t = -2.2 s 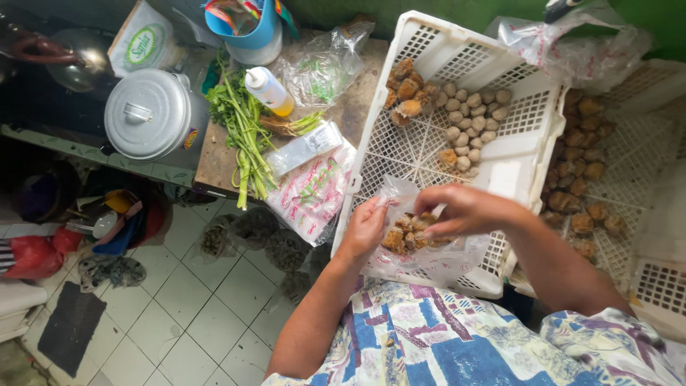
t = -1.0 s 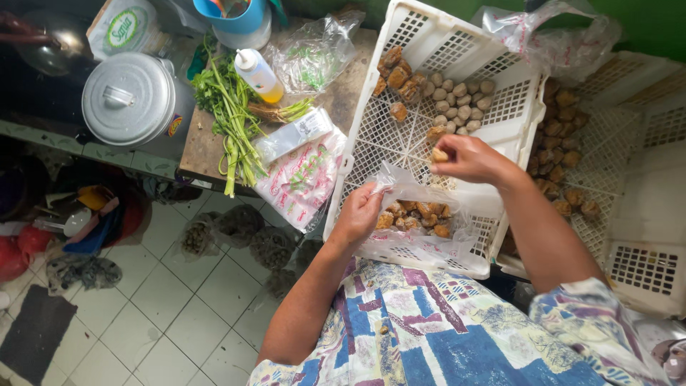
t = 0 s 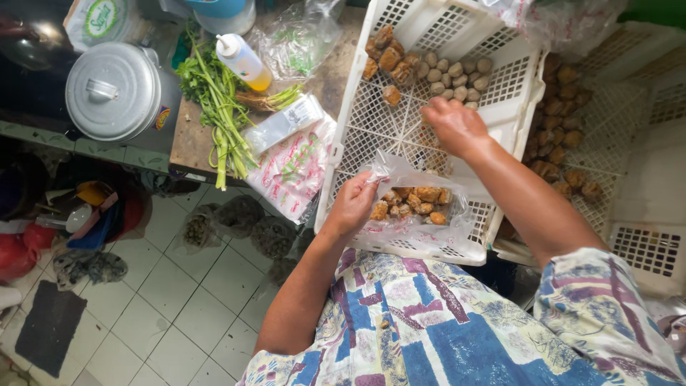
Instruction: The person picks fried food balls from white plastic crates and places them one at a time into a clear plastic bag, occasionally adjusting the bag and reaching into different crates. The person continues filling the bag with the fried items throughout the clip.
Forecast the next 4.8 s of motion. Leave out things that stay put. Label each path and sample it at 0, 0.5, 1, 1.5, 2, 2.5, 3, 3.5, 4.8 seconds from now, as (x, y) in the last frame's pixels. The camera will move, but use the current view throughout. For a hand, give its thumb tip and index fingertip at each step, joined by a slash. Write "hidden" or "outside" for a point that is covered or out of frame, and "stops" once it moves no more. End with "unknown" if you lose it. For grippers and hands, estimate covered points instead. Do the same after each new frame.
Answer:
clear plastic bag of fried balls: (413, 205) (411, 207) (408, 208) (419, 200) (404, 201) (409, 188) (402, 194) (405, 186) (407, 183)
golden fried ball: (447, 128) (463, 139) hidden hidden hidden hidden hidden hidden hidden
golden fried ball: (391, 95) (391, 95) (391, 95) (391, 95) (391, 95) (391, 95) (408, 176) hidden hidden
golden fried ball: (402, 74) (402, 74) (402, 74) (402, 74) (402, 74) (402, 74) (402, 74) (399, 72) (414, 91)
left hand: (378, 181)/(391, 182) (379, 181)/(391, 184) (380, 183)/(391, 187) (378, 164)/(403, 164) (353, 169)/(371, 167) (385, 189)/(383, 180) (366, 174)/(376, 177) (365, 175)/(374, 176) (362, 167)/(375, 169)
right hand: (440, 125)/(424, 110) (455, 152)/(458, 136) (429, 205)/(432, 174) (464, 175)/(455, 161) (445, 227)/(440, 221) (413, 105)/(409, 91) (413, 190)/(398, 177) (398, 88)/(401, 62) (401, 107)/(403, 93)

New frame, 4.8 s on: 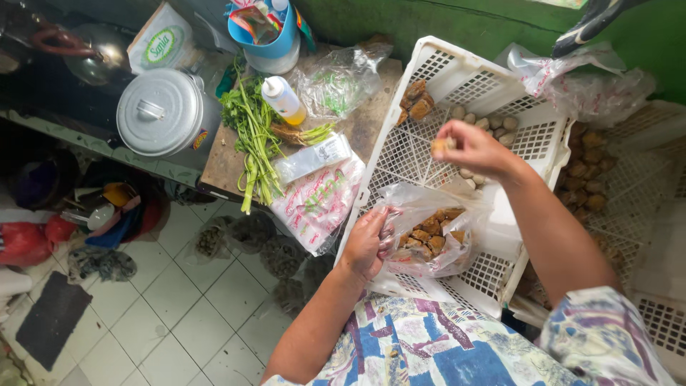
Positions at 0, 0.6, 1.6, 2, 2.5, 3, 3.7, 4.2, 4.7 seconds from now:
golden fried ball: hidden hidden (410, 99) (437, 190) hidden hidden hidden hidden hidden
golden fried ball: hidden hidden hidden (448, 125) (434, 175) (419, 227) hidden hidden hidden
golden fried ball: hidden hidden hidden (406, 100) (406, 100) (406, 100) (421, 108) hidden hidden
right hand: (428, 158)/(431, 145) (410, 120)/(413, 101) (420, 100)/(420, 88) (442, 199)/(430, 190) (433, 131)/(435, 114) (421, 242)/(419, 230) (410, 139)/(413, 124) (433, 164)/(427, 157) (451, 160)/(455, 144)

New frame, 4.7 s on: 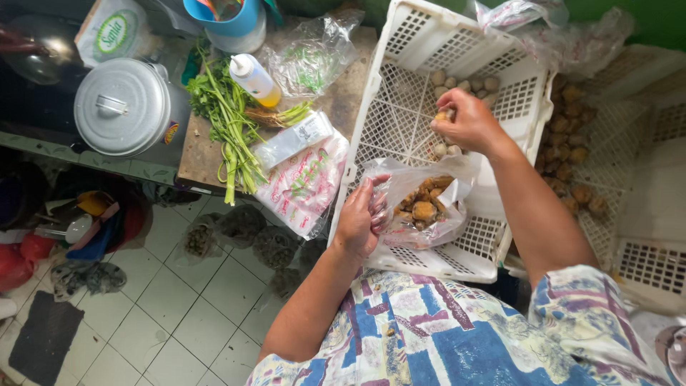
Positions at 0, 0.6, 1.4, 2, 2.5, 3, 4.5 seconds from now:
clear plastic bag of fried balls: (420, 204) (418, 216) (411, 187) (432, 208) (428, 217) (414, 211) (435, 211)
golden fried ball: hidden hidden hidden (501, 249) (445, 220) hidden hidden
left hand: (367, 181)/(388, 179) (386, 184)/(406, 183) (398, 160)/(413, 159) (441, 178)/(450, 181) (394, 197)/(409, 184) (349, 199)/(362, 188) (387, 200)/(405, 183)
right hand: (434, 125)/(436, 108) (446, 201)/(450, 183) (448, 216)/(448, 216) (494, 258)/(499, 243) (465, 224)/(443, 210) (438, 250)/(439, 235) (428, 226)/(413, 212)

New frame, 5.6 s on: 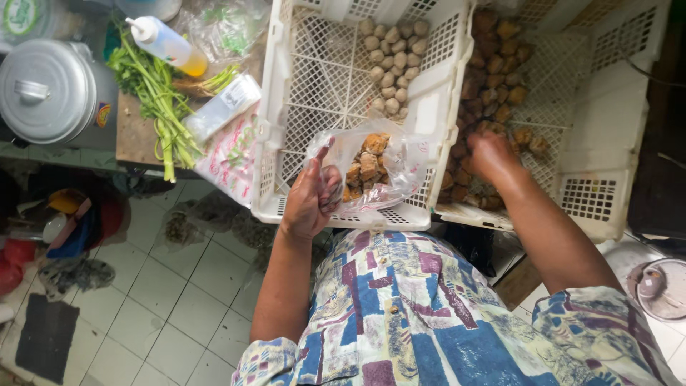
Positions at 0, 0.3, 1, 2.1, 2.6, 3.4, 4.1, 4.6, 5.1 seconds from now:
right hand: (476, 151)/(466, 137) (425, 171)/(415, 167) (482, 141)/(484, 123) (451, 191)/(443, 176) (415, 196)/(396, 181) (502, 148)/(494, 137) (467, 128)/(470, 124) (504, 123)/(505, 113) (493, 114)/(498, 103)

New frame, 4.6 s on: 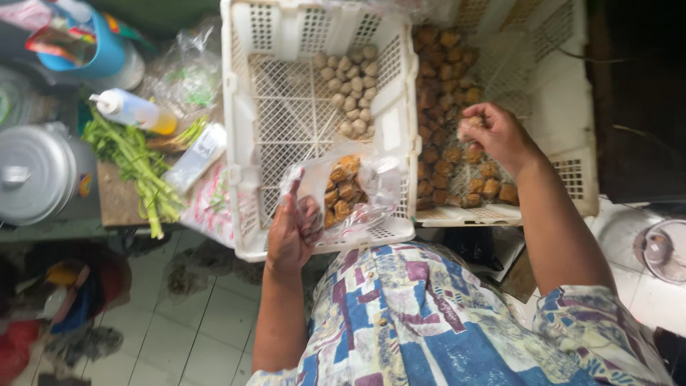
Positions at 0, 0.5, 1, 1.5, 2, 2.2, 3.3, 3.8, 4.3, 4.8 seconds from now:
left hand: (287, 194)/(304, 170) (285, 194)/(302, 170) (286, 195)/(303, 170) (284, 197)/(301, 172) (286, 196)/(304, 172) (286, 195)/(305, 170) (285, 198)/(304, 172) (282, 199)/(300, 172) (285, 197)/(303, 171) (294, 187)/(318, 189)
right hand: (461, 123)/(461, 114) (451, 117)/(454, 105) (476, 141)/(484, 122) (377, 170)/(375, 153) (474, 157)/(465, 144) (444, 147)/(450, 142) (471, 186)/(475, 171) (427, 153)/(427, 142) (470, 193)/(474, 182) (483, 106)/(470, 108)

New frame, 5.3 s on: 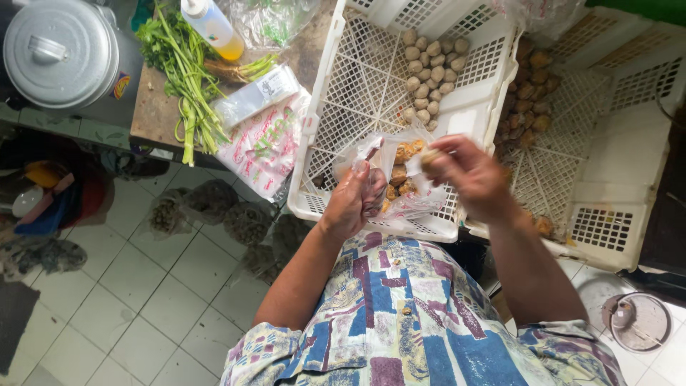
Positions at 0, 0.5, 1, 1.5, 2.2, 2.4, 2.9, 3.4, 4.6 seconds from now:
clear plastic bag of fried balls: (399, 177) (402, 173) (404, 169) (417, 149) (401, 148) (407, 157) (393, 165) (394, 162) (373, 149)
left hand: (362, 161)/(380, 159) (377, 166)/(385, 185) (371, 147)/(366, 145) (360, 139)/(374, 138) (403, 221)/(408, 206) (390, 229)/(393, 215) (386, 239)/(396, 243) (405, 250)/(377, 205) (418, 139)/(425, 128)
right hand: (438, 161)/(430, 152) (433, 179)/(452, 146) (487, 150)/(490, 143) (456, 47)/(464, 22) (377, 190)/(375, 164) (391, 213)/(387, 188) (494, 177)/(481, 169) (441, 198)/(433, 182) (432, 168)/(426, 159)

